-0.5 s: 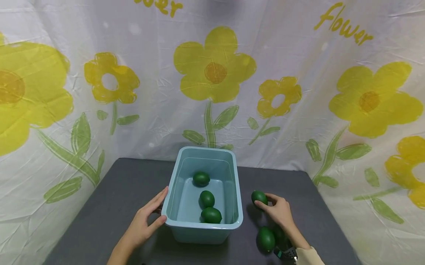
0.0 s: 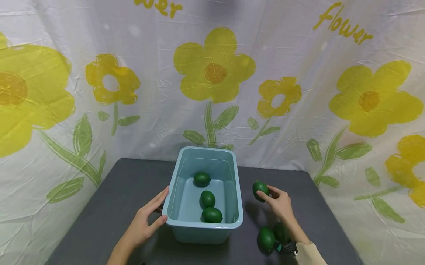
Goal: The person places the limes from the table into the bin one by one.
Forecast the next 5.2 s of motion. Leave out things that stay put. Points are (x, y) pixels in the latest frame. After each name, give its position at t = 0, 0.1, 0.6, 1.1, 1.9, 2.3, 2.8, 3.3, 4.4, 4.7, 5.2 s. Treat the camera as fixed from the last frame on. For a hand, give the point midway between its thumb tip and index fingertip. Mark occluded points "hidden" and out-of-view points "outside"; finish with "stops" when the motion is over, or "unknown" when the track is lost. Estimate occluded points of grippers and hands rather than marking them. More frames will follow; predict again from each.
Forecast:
green lime: (260, 191) (261, 189) (270, 176) (276, 168) (254, 167) (247, 167) (237, 170) (230, 172) (211, 186) stops
right hand: (258, 188) (259, 187) (270, 174) (275, 167) (252, 166) (245, 165) (235, 167) (228, 169) (249, 173) (260, 178) (268, 185)

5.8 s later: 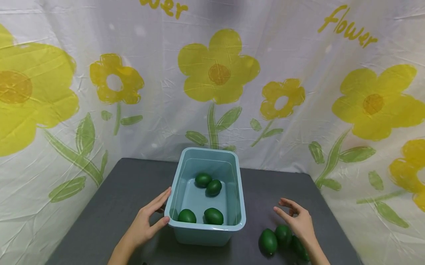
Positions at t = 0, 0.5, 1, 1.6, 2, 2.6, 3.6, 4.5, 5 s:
green lime: (268, 241) (268, 241) (267, 240) (267, 238) (268, 227) (272, 213) (268, 194) (258, 181) (248, 176)
right hand: (273, 202) (262, 223) (259, 237) (259, 237) (261, 224) (269, 207) (267, 190) (254, 177) (245, 172)

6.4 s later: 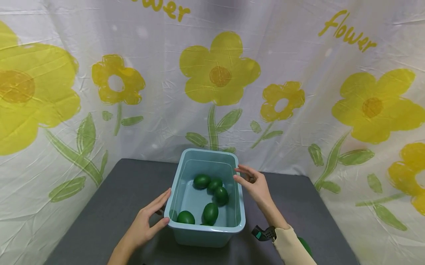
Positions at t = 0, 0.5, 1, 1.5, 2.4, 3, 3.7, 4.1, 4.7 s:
green lime: (281, 236) (281, 236) (281, 236) (281, 236) (281, 236) (283, 237) (281, 225) (283, 215) (280, 202)
right hand: (232, 170) (244, 176) (260, 185) (272, 196) (278, 228) (277, 235) (276, 219) (280, 209) (278, 199)

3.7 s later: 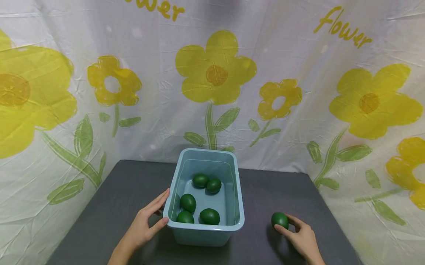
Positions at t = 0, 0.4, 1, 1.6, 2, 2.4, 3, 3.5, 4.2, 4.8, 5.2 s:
green lime: (280, 222) (282, 213) (278, 199) (275, 186) (267, 180) (260, 172) (248, 167) (237, 171) (228, 178) (197, 193) (197, 193)
right hand: (275, 217) (279, 207) (277, 197) (273, 186) (266, 179) (259, 171) (246, 165) (236, 169) (224, 174) (232, 172) (254, 172)

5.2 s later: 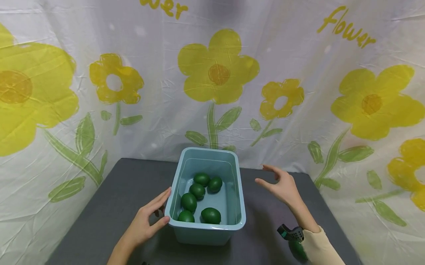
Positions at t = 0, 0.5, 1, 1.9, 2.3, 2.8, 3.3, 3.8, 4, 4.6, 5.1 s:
green lime: (298, 250) (298, 250) (298, 250) (298, 250) (300, 246) (294, 232) (291, 222) (289, 211) (287, 207) (273, 193) (262, 186)
right hand: (255, 172) (280, 189) (292, 209) (295, 237) (293, 243) (291, 226) (289, 216) (285, 205) (282, 201) (269, 190) (258, 183)

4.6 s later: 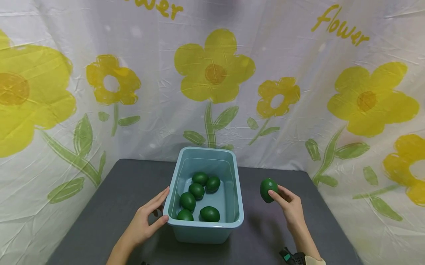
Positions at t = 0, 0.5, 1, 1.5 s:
green lime: (269, 190) (258, 183) (245, 176) (235, 175)
right hand: (267, 188) (256, 181) (243, 174) (233, 172)

